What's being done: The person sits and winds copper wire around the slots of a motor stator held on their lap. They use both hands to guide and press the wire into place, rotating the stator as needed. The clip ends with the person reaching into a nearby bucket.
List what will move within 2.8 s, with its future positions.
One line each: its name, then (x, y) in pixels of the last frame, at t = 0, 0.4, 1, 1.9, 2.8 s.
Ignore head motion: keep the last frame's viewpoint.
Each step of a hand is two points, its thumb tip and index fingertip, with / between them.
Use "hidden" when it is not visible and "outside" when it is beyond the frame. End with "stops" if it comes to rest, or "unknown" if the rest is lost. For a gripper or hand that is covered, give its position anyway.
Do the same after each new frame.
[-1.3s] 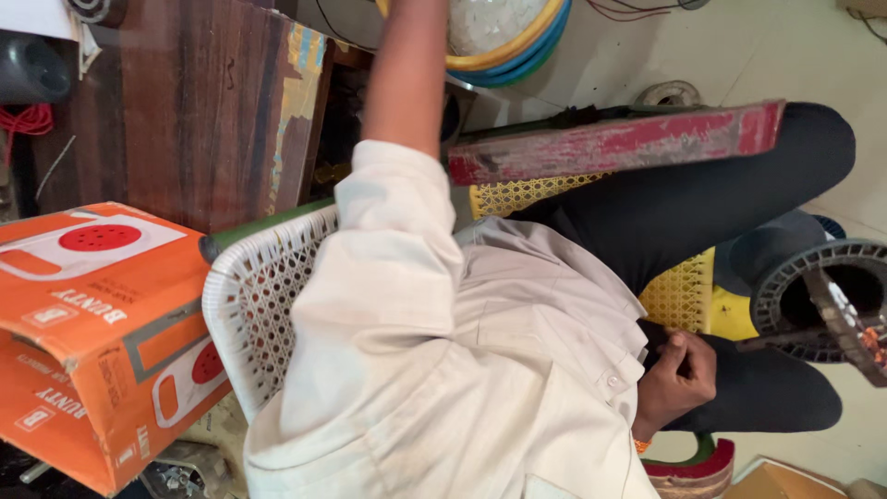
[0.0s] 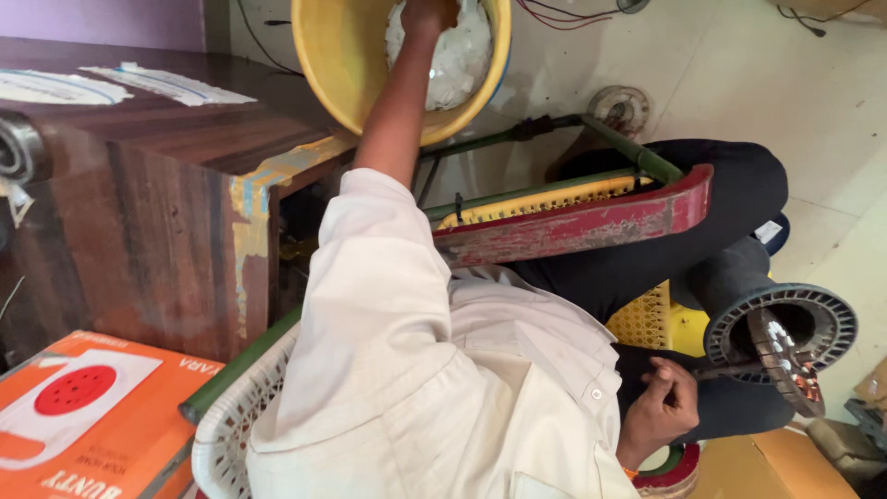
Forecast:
yellow plastic bucket with white pieces: (402, 58) (402, 58) (402, 58) (460, 55) (513, 23)
right hand: (667, 362)/(657, 362) (670, 353)/(662, 350) (656, 364)/(655, 361) (620, 277)/(633, 268) (455, 156)/(487, 140)

